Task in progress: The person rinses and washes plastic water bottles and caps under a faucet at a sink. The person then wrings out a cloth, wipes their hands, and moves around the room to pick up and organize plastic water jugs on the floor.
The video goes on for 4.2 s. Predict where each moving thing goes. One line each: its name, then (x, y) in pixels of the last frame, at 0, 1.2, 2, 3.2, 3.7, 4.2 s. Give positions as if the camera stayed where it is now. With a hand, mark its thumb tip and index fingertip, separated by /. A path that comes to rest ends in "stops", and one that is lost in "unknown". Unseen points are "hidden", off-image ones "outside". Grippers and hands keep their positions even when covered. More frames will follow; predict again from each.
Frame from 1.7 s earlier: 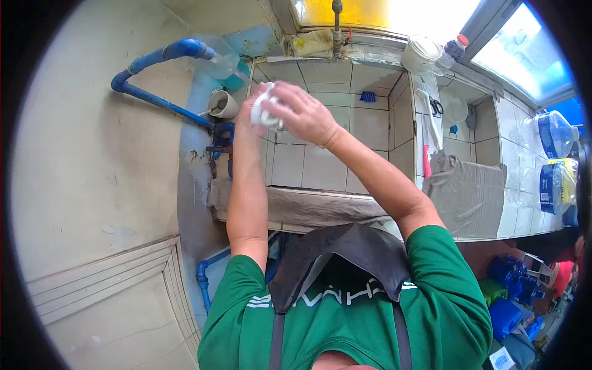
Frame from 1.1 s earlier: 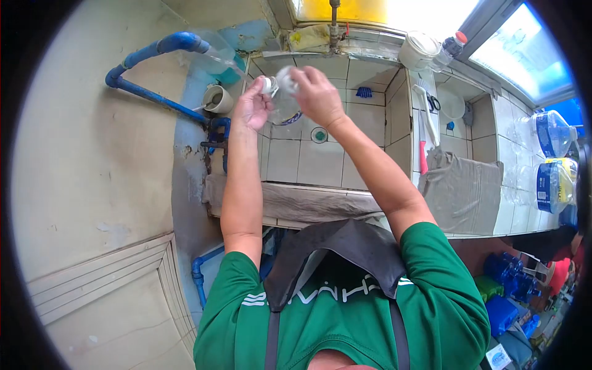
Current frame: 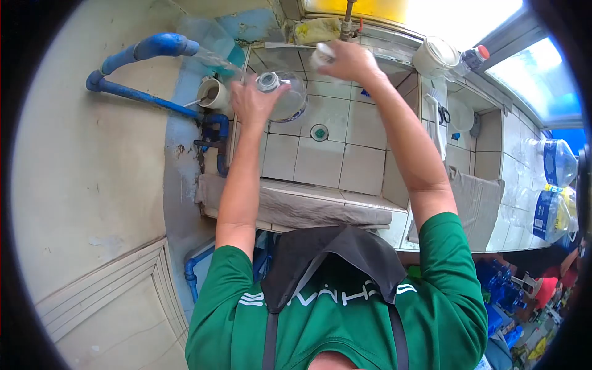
clear plastic water bottle with blue and yellow label: (284, 97) (286, 100) (282, 101) (328, 88) (344, 84) (288, 106)
small white scrubbing cloth: (323, 57) (366, 42) (392, 43) stops
left hand: (284, 87)/(256, 77) (288, 80)/(265, 76) (277, 78)/(260, 80) (292, 114)/(298, 110) (247, 77)/(257, 81) (282, 80)/(268, 79)
right hand: (323, 69)/(332, 54) (379, 47)/(379, 39) (348, 154)/(360, 139) (339, 155)/(398, 74) (396, 145)/(430, 98) (363, 188)/(370, 174)

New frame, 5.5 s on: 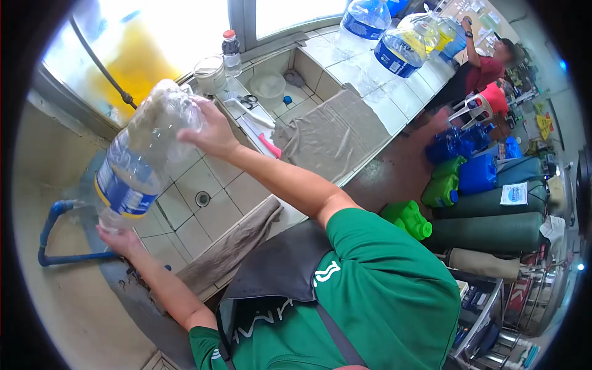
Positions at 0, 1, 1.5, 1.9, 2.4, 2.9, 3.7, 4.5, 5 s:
clear plastic water bottle with blue and yellow label: (143, 155) (165, 152) (179, 148) (223, 140) (297, 116) (345, 96) (375, 74) stops
left hand: (96, 224)/(98, 213) (168, 199)/(174, 200) (179, 193)/(184, 185) (170, 182)/(183, 176) (269, 80)/(259, 84) (400, 60)/(401, 43) (229, 128)/(222, 112) (210, 200)/(200, 197) (209, 198)/(205, 200)
right hand: (178, 137)/(190, 98) (125, 191)/(118, 125) (148, 180)/(151, 114) (253, 148)/(276, 103) (356, 120)/(350, 122) (348, 142)/(385, 104) (362, 116)/(399, 110) (345, 140)/(363, 131) (343, 141)/(360, 131)

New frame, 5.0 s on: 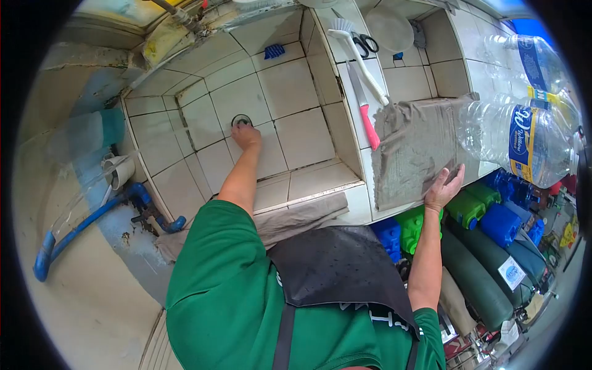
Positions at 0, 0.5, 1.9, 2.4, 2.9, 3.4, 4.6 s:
blue plastic seal scrap: (274, 51) (274, 51) (266, 75) (192, 124) (242, 283) (285, 280) hidden
left hand: (249, 123)/(243, 123) (247, 124)/(244, 123) (260, 81)/(262, 78) (185, 136)/(182, 128) (243, 294)/(236, 288) (289, 282)/(282, 280) (290, 281)/(289, 282)
right hand: (445, 168)/(464, 166) (444, 168)/(464, 166) (444, 168)/(464, 166) (440, 170)/(460, 167) (435, 172)/(453, 163) (435, 172)/(451, 161) unknown

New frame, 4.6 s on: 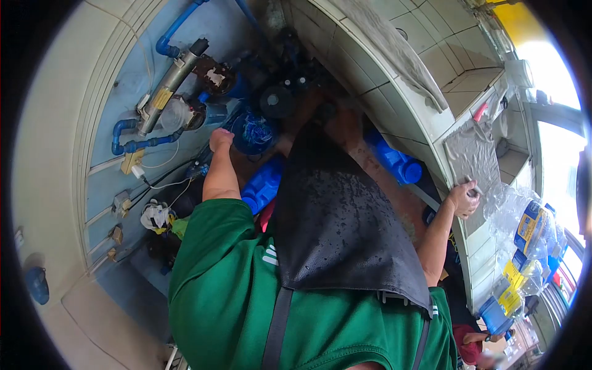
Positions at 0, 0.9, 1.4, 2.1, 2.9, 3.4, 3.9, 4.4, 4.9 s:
long gray cloth: (393, 48) (393, 48) (393, 48) (393, 48) (393, 48) (393, 48) (388, 27) (461, 59) (463, 53)
left hand: (231, 134)/(229, 134) (236, 124)/(237, 124) (255, 91)/(248, 89) (232, 132)/(225, 125) outside outside (368, 21)/(388, 5) (480, 47)/(477, 54) (446, 59)/(465, 42)

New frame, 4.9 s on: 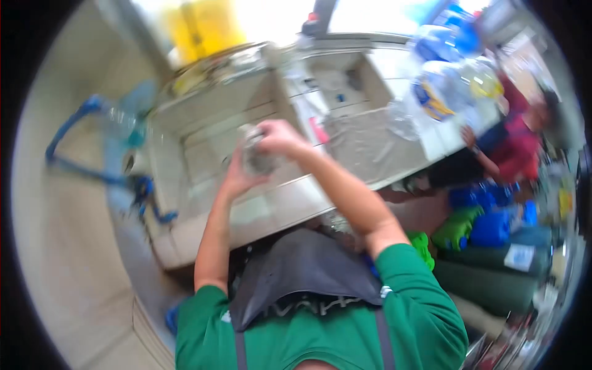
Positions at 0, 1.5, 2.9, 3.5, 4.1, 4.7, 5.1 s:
long gray cloth: (257, 153) (249, 160) (282, 192) (230, 223) (365, 213) stops
left hand: (263, 173)/(245, 139) (263, 176)/(251, 157) (270, 210)/(262, 192) (184, 256)/(165, 239) (456, 285)/(470, 245) (480, 329)/(487, 305) (500, 319)/(510, 294)
right hand: (259, 145)/(256, 139) (263, 176)/(256, 161) (298, 205)/(287, 184) (289, 215)/(270, 192) (395, 80)/(400, 53) (425, 36)/(420, 14) (408, 97)/(404, 72)

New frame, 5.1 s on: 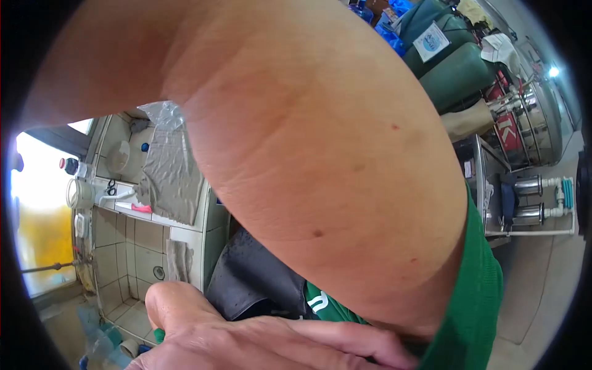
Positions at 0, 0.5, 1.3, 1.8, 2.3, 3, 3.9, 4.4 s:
left hand: outside/(290, 292) outside/(155, 362) unknown
right hand: (75, 196)/(63, 185) (92, 206)/(78, 194) (56, 155)/(51, 139) (121, 156)/(114, 136) (209, 163)/(210, 148) (326, 263)/(333, 264) (342, 210)/(346, 211) (346, 199)/(349, 203)

